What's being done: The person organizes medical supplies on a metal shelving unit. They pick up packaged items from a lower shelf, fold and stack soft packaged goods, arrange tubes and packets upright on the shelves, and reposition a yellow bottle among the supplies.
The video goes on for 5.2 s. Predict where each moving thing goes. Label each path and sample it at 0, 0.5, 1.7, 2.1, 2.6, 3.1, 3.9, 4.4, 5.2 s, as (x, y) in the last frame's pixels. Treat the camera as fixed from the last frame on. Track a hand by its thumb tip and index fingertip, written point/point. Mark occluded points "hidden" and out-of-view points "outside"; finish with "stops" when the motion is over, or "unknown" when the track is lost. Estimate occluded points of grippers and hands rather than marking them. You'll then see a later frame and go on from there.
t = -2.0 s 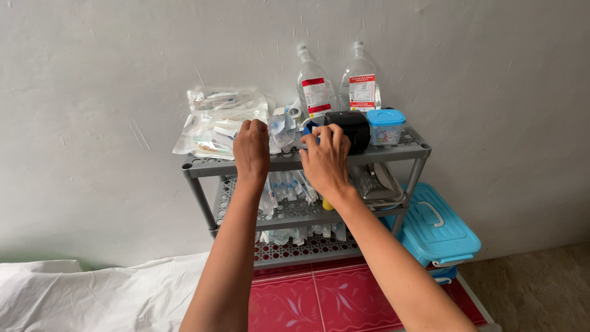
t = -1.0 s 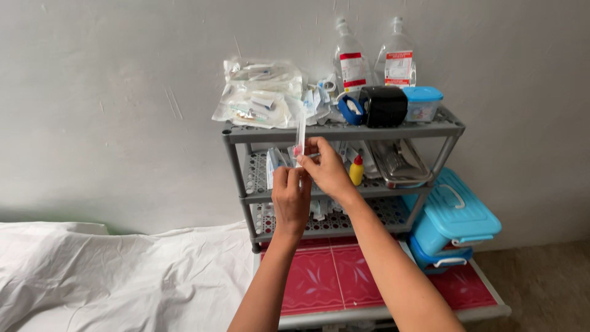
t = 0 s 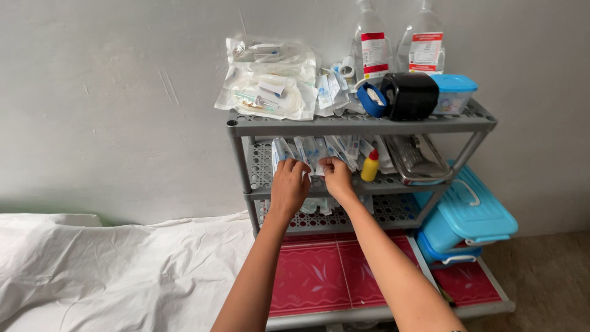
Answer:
clear cannula packet with pink cap: (313, 162) (300, 164) hidden hidden hidden hidden hidden hidden hidden
small white printed medical packet: hidden hidden hidden hidden (340, 86) (327, 171) (305, 157) hidden hidden
left hand: (305, 177)/(306, 170) (295, 167)/(293, 157) (281, 156)/(281, 151) (293, 152)/(293, 147) (296, 156)/(298, 151) (295, 166)/(295, 160) (292, 167)/(291, 161) (298, 167)/(292, 162) (288, 163)/(281, 152)
right hand: (324, 164)/(319, 160) (308, 164)/(304, 155) (318, 97)/(317, 87) (337, 92)/(337, 88) (347, 94)/(352, 77) (325, 175)/(325, 168) (309, 172)/(312, 166) (289, 135)/(288, 129) (307, 125)/(304, 115)

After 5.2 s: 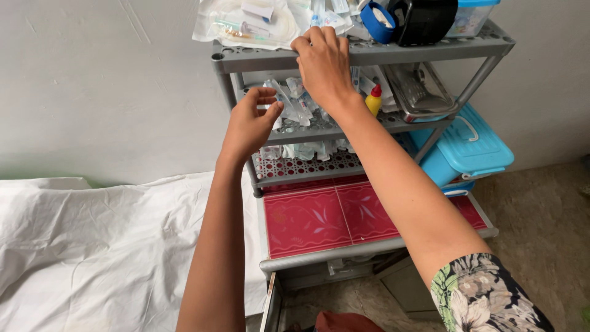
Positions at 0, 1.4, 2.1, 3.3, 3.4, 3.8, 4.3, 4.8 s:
stainless steel tray lid: (418, 89) (418, 89) (418, 89) (418, 89) (418, 89) (418, 89) (393, 92) (394, 91)
left hand: (281, 104)/(272, 93) (302, 143)/(299, 133) (319, 137)/(317, 125) (387, 145)/(387, 134) (386, 144)/(385, 133) (375, 135)/(368, 125) (354, 151)/(346, 144) (357, 154)/(349, 147)
right hand: (299, 59)/(294, 46) (319, 142)/(319, 130) (331, 141)/(330, 129) (412, 140)/(415, 129) (411, 138)/(414, 127) (411, 117)/(413, 109) (375, 85)/(378, 82) (380, 63)/(385, 55)

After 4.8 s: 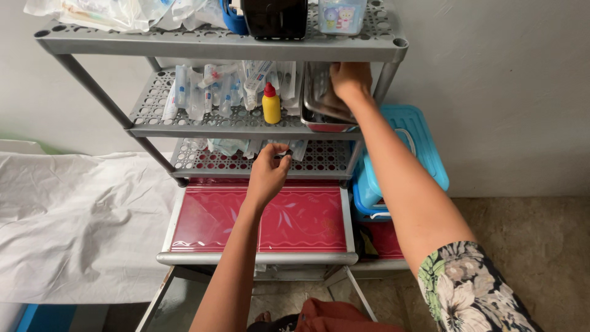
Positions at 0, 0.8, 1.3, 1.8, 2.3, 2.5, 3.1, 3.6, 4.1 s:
yellow bottle with red cap: (271, 104) (271, 104) (271, 104) (271, 104) (271, 104) (271, 104) (284, 110) (292, 115) (263, 110)
left hand: (288, 156)/(284, 147) (290, 156)/(286, 148) (287, 156)/(283, 148) (285, 152)/(281, 144) (275, 149)/(272, 141) (264, 156)/(261, 148) (257, 158)/(256, 148) (263, 170)/(264, 161) (248, 168)/(249, 159)
right hand: (331, 56)/(341, 48) (329, 71)/(332, 67) (330, 75)/(331, 66) (328, 79)/(332, 66) (290, 103)/(291, 80) (284, 103)/(286, 81) (319, 100)/(320, 86) (333, 109)/(329, 88) (301, 104)/(298, 94)

